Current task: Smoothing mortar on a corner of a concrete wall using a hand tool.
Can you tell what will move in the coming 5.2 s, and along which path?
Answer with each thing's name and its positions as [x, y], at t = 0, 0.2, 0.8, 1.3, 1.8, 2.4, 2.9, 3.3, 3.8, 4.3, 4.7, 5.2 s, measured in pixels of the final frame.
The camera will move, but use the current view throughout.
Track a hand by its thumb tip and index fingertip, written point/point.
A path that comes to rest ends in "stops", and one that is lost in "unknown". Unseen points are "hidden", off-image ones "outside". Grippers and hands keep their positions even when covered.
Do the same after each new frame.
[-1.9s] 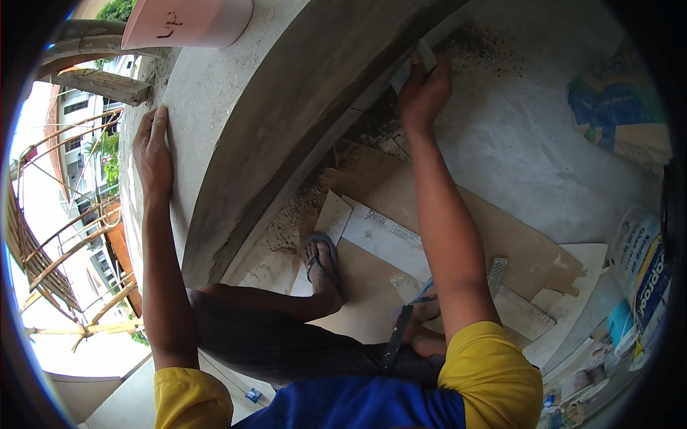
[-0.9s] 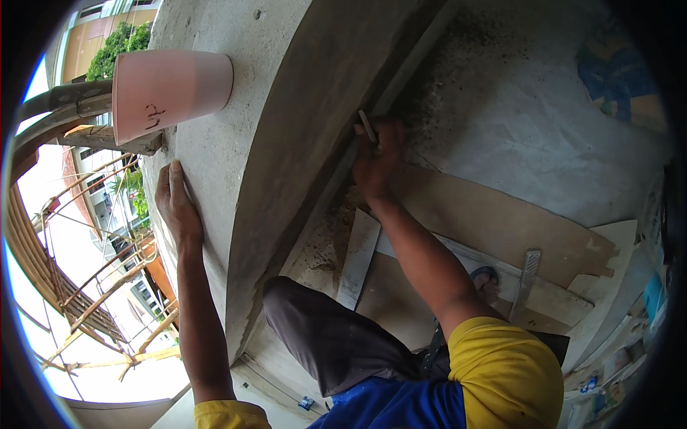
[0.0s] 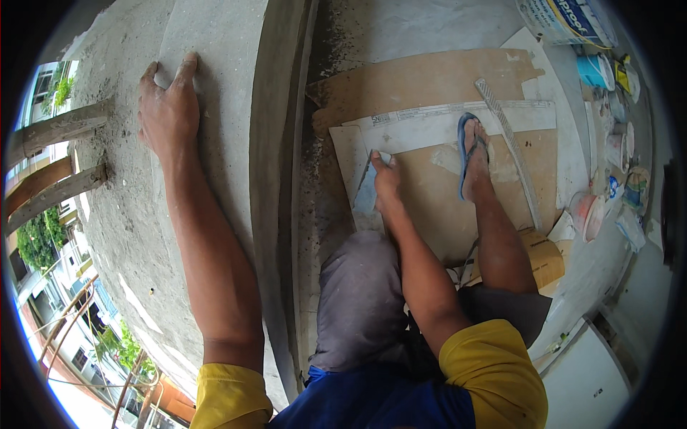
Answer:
flat rectangular gray smoothing tool: [370, 182] [393, 197] [376, 204] [324, 165] [295, 116] [288, 142] [286, 150] [281, 165] [277, 168] [281, 177] [277, 182] [276, 188]
left hand: [194, 57]/[152, 64] [201, 51]/[160, 56] [186, 48]/[148, 55] [140, 71]/[93, 85] [270, 344]/[214, 335] [268, 347]/[211, 336] stops
right hand: [374, 150]/[382, 150] [395, 168]/[407, 166] [366, 176]/[387, 167] [318, 167]/[323, 162] [298, 120]/[300, 112] [294, 150]/[294, 145] [296, 155]/[295, 154] [292, 164]/[291, 161] [292, 166]/[289, 159] [292, 174]/[291, 172] [287, 177]/[286, 173] [287, 182]/[284, 179]

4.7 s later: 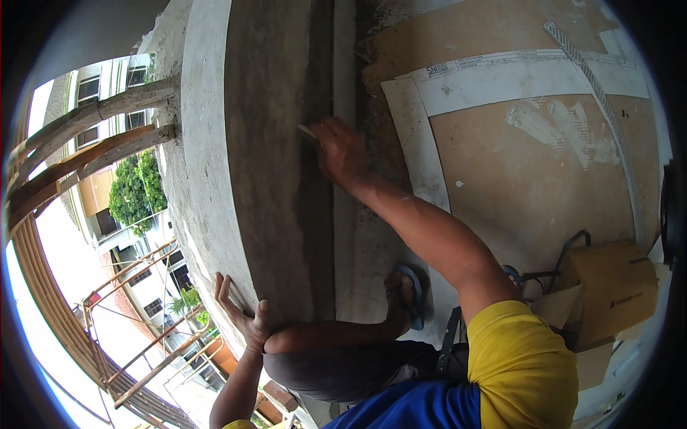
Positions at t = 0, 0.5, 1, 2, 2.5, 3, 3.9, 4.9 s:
flat rectangular gray smoothing tool: [308, 132] [306, 137] [306, 136] [316, 137] [317, 133] [320, 129] [329, 34] [321, 22]
right hand: [319, 128]/[317, 123] [318, 133]/[314, 129] [319, 134]/[314, 128] [325, 134]/[326, 128] [324, 131]/[326, 127] [326, 125]/[327, 120] [342, 46]/[337, 38] [330, 29]/[326, 22]

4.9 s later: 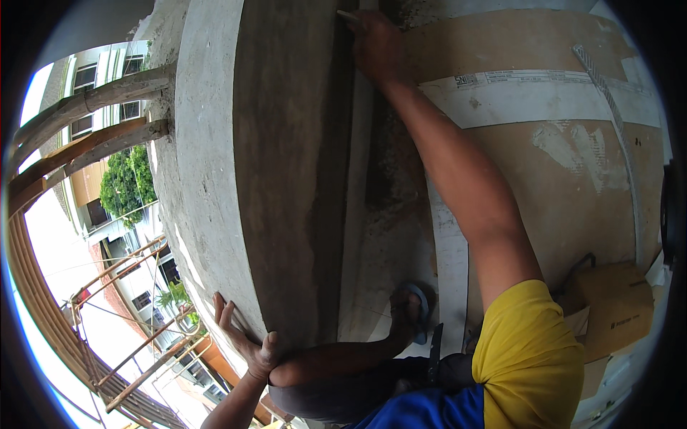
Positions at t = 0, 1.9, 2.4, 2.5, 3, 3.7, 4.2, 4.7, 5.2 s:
flat rectangular gray smoothing tool: [348, 16] [339, 116] [338, 126] [329, 156] [327, 189] [345, 127] [344, 130] [342, 115] [341, 123]
right hand: [356, 25]/[352, 17] [347, 129]/[346, 119] [346, 142]/[343, 134] [343, 161]/[340, 154] [340, 184]/[336, 179] [352, 142]/[347, 133] [351, 143]/[348, 137] [350, 131]/[347, 123] [346, 140]/[346, 136]

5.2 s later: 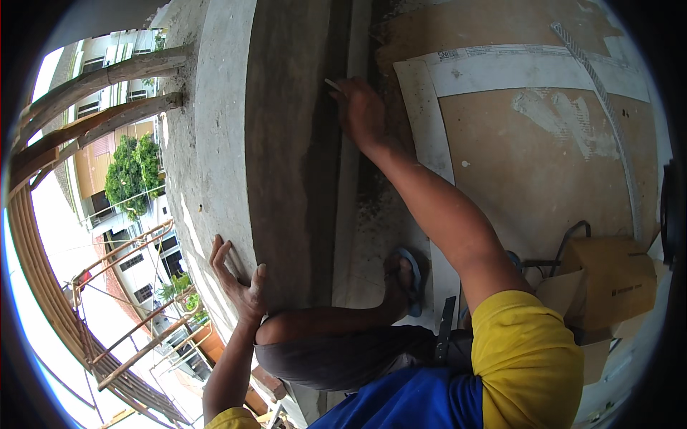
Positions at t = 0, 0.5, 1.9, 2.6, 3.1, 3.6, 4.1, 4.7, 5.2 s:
flat rectangular gray smoothing tool: [334, 86] [323, 108] [309, 142] [316, 205] [361, 171] [365, 157] [362, 144] [333, 168] [336, 142]
right hand: [339, 101]/[339, 97] [331, 123]/[329, 115] [322, 155]/[317, 151] [328, 201]/[325, 195] [350, 139]/[360, 137] [352, 122]/[361, 119] [354, 138]/[359, 128] [341, 176]/[335, 166] [340, 153]/[341, 145]

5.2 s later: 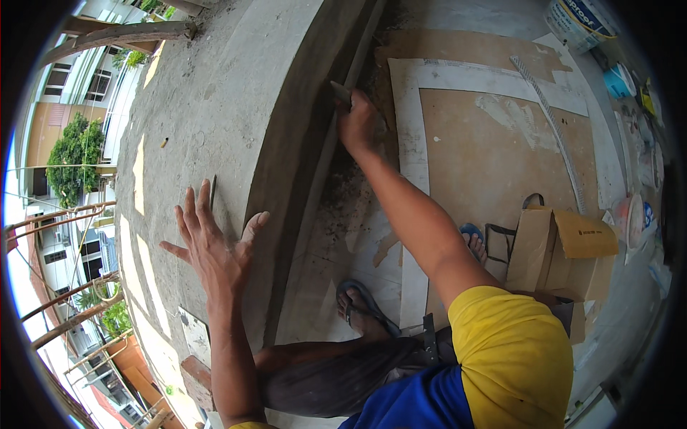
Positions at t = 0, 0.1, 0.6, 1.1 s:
flat rectangular gray smoothing tool: [340, 92] [345, 79] [323, 125] [319, 134]
left hand: [264, 218]/[206, 184] [258, 227]/[197, 196] [242, 219]/[187, 197] [200, 218]/[171, 210]
right hand: [340, 103]/[343, 96] [344, 89]/[346, 82] [333, 129]/[332, 117] [331, 136]/[328, 127]

